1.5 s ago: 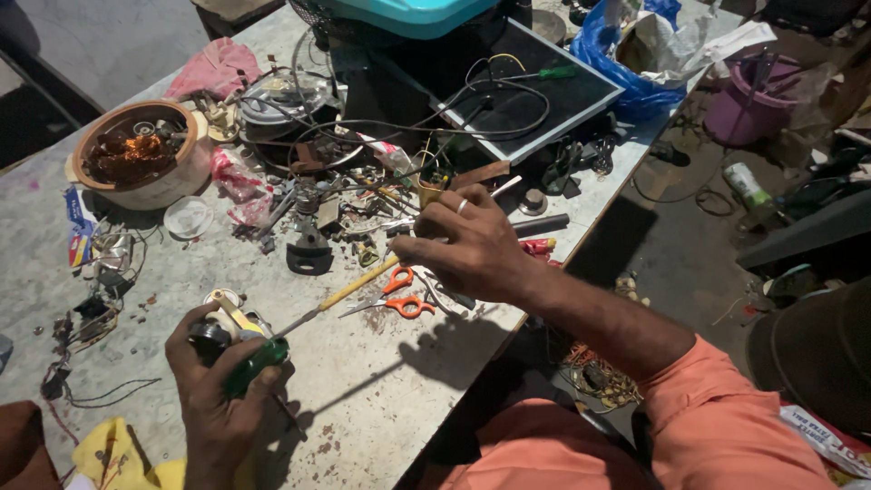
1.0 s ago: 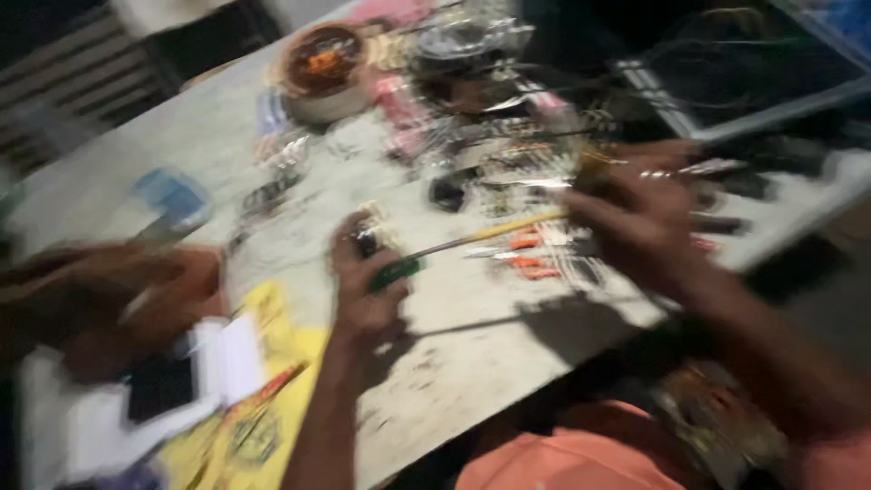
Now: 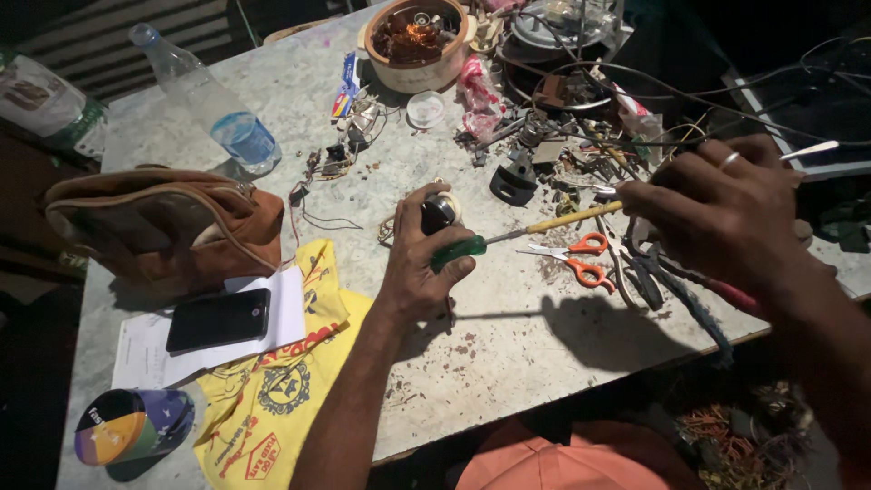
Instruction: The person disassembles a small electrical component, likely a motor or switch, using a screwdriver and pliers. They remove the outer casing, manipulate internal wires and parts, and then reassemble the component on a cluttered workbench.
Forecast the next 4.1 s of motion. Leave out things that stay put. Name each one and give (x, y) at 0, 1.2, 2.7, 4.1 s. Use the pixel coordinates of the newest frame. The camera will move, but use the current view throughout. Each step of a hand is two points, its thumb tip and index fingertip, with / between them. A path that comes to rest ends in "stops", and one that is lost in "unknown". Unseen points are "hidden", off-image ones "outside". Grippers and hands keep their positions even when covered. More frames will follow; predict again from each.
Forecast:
long screwdriver with green handle and yellow shaft: (599, 211) (545, 221) (733, 155) (569, 244)
small black and cream motor with shaft and wires: (437, 215) (442, 214) (455, 223) (448, 238)
left hand: (479, 265)/(471, 242) (471, 263)/(468, 241) (482, 267)/(475, 211) (478, 258)/(438, 217)
right hand: (637, 211)/(621, 196) (593, 213)/(576, 203) (646, 222)/(651, 159) (576, 252)/(560, 243)

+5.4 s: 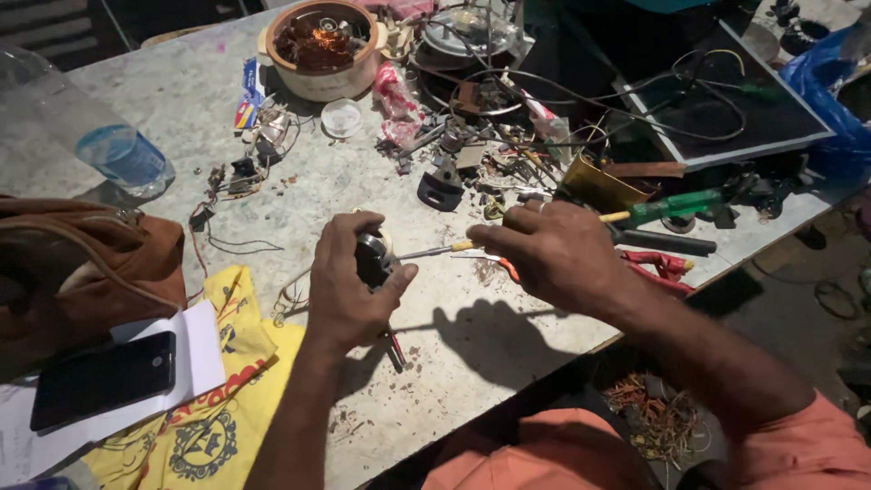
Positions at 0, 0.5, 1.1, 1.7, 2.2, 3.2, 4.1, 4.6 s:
long screwdriver with green handle and yellow shaft: (572, 227) (568, 229) (565, 222) (578, 213) (570, 203) (556, 186) stops
small black and cream motor with shaft and wires: (374, 259) (371, 258) (368, 258) (371, 259) (375, 253) (362, 251) (367, 254) (355, 252)
left hand: (413, 269)/(376, 222) (410, 269)/(380, 230) (410, 270)/(377, 230) (394, 261)/(376, 231) (391, 257)/(372, 227) (384, 262)/(356, 222) (390, 268)/(365, 228) (393, 275)/(358, 232)
right hand: (498, 251)/(477, 233) (498, 254)/(467, 234) (469, 263)/(479, 241) (475, 257)/(477, 243) (459, 256)/(456, 238) (439, 246)/(459, 234) (449, 252)/(465, 237) (437, 257)/(459, 240)

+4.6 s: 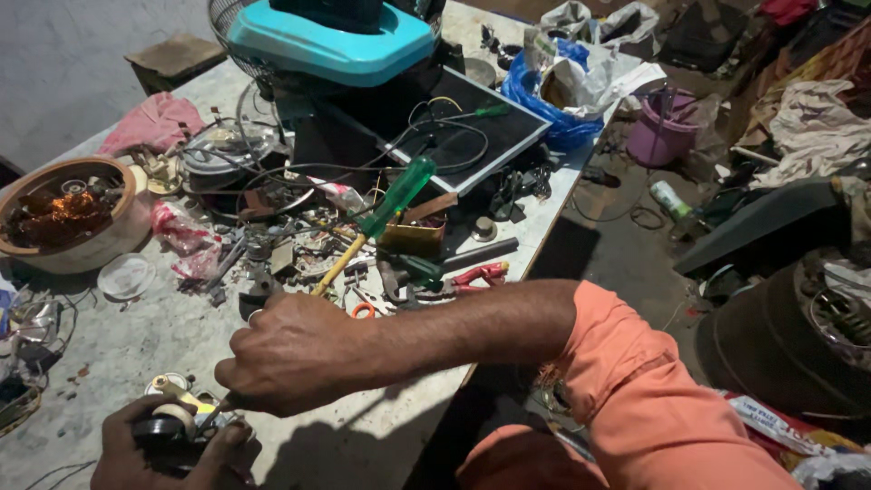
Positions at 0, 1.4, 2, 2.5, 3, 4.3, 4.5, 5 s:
left hand: (232, 423)/(171, 400) (235, 410)/(174, 397) (229, 416)/(168, 402) (228, 415)/(166, 402) (223, 414)/(164, 408) (217, 413)/(171, 410) (220, 409)/(173, 404) (233, 416)/(178, 400)
right hand: (245, 395)/(265, 364) (251, 395)/(277, 361) (252, 390)/(273, 364) (249, 396)/(270, 366) (255, 392)/(268, 362) (254, 387)/(268, 360) (257, 381)/(275, 356) (261, 378)/(275, 362)

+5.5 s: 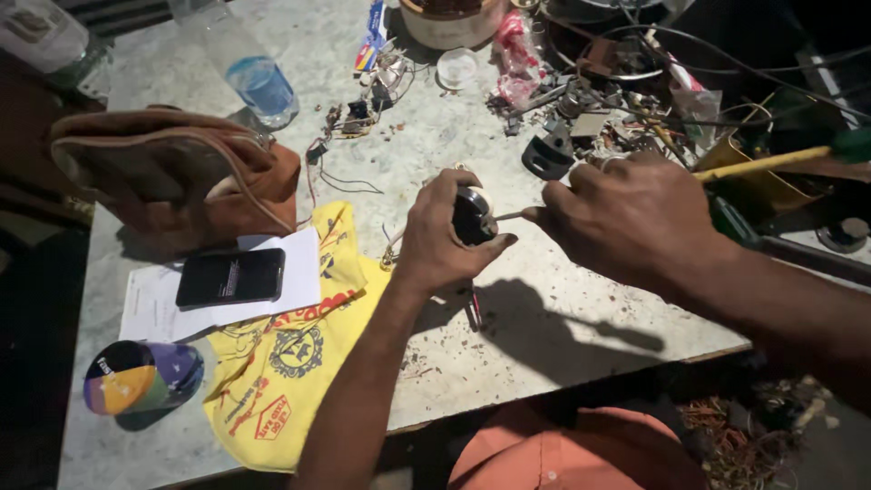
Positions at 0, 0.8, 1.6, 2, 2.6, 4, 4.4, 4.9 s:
long screwdriver with green handle and yellow shaft: (728, 171) (697, 107) (650, 64) (659, 62) (673, 65) (693, 75) (654, 74) (640, 53)
left hand: (511, 240)/(473, 186) (497, 237)/(472, 184) (511, 241)/(474, 186) (493, 220)/(467, 186) (487, 220)/(464, 186) (488, 239)/(461, 187) (479, 238)/(453, 190) (473, 228)/(452, 189)
right hand: (557, 224)/(569, 196) (565, 192)/(592, 191) (519, 202)/(589, 183) (522, 192)/(589, 183) (550, 180)/(603, 184) (580, 188)/(581, 174) (531, 199)/(581, 189) (501, 198)/(561, 186)

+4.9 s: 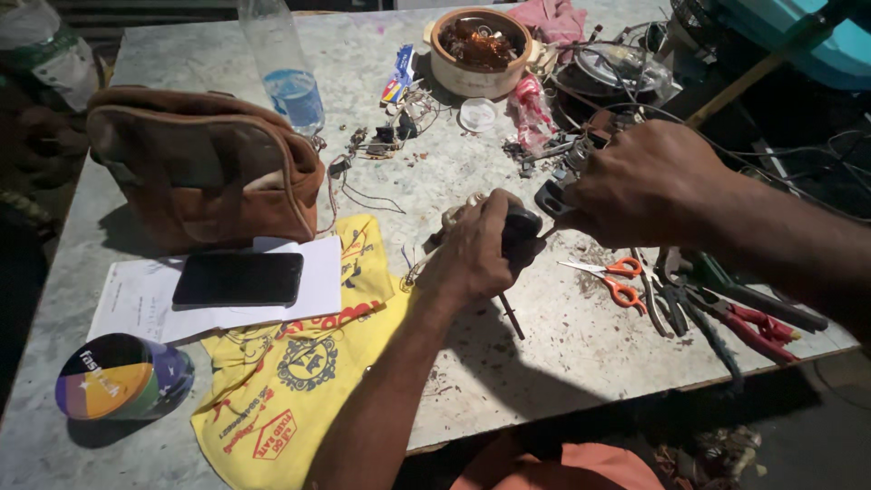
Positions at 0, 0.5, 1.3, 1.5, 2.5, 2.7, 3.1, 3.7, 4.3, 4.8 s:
long screwdriver with green handle and yellow shaft: (708, 110) (705, 113) (710, 130) (708, 132) (743, 176) (776, 175) (767, 167) (747, 138) (735, 108) (737, 120)
left hand: (530, 243)/(514, 206) (543, 236)/(517, 210) (551, 231)/(518, 210) (552, 231)/(519, 209) (549, 243)/(516, 207) (549, 251)/(516, 202) (543, 252)/(514, 206) (538, 240)/(514, 206) (533, 243)/(515, 208) (539, 236)/(515, 212)
right hand: (567, 216)/(621, 210) (596, 195)/(633, 206) (593, 222)/(626, 207) (595, 217)/(615, 211) (635, 237)/(627, 217) (622, 232)/(620, 202) (601, 239)/(617, 214) (586, 223)/(614, 217) (572, 224)/(625, 213) (581, 216)/(626, 215)

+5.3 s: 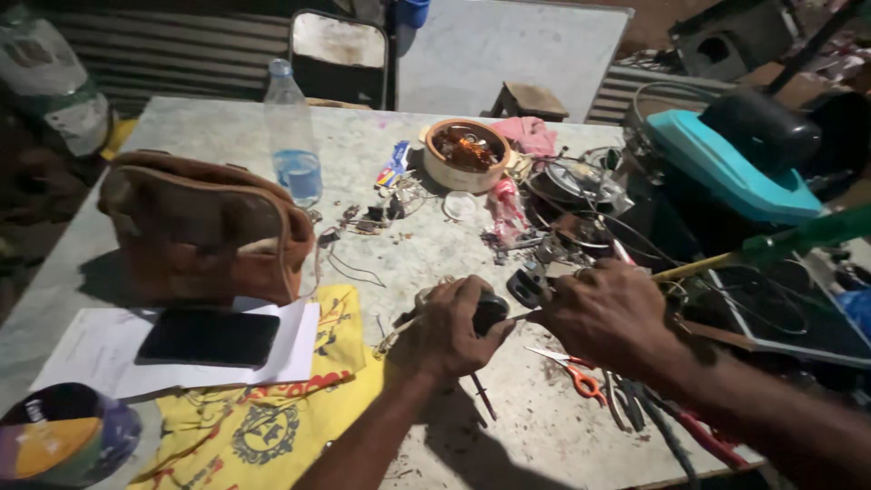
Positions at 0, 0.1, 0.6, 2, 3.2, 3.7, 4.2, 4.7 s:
long screwdriver with green handle and yellow shaft: (685, 269) (689, 276) (695, 324) (679, 377) (589, 394) (585, 398) (602, 416) hidden
left hand: (510, 323)/(489, 297) (513, 324)/(490, 297) (512, 326)/(487, 297) (512, 324)/(488, 294) (515, 338)/(492, 294) (512, 343)/(492, 307) (514, 337)/(492, 303) (532, 346)/(498, 291)
right hand: (569, 310)/(585, 313) (565, 313)/(577, 309) (563, 329)/(562, 312) (548, 374)/(562, 359) (538, 355)/(529, 328) (545, 376)/(540, 358) (623, 453)/(619, 427) (674, 413)/(683, 393)

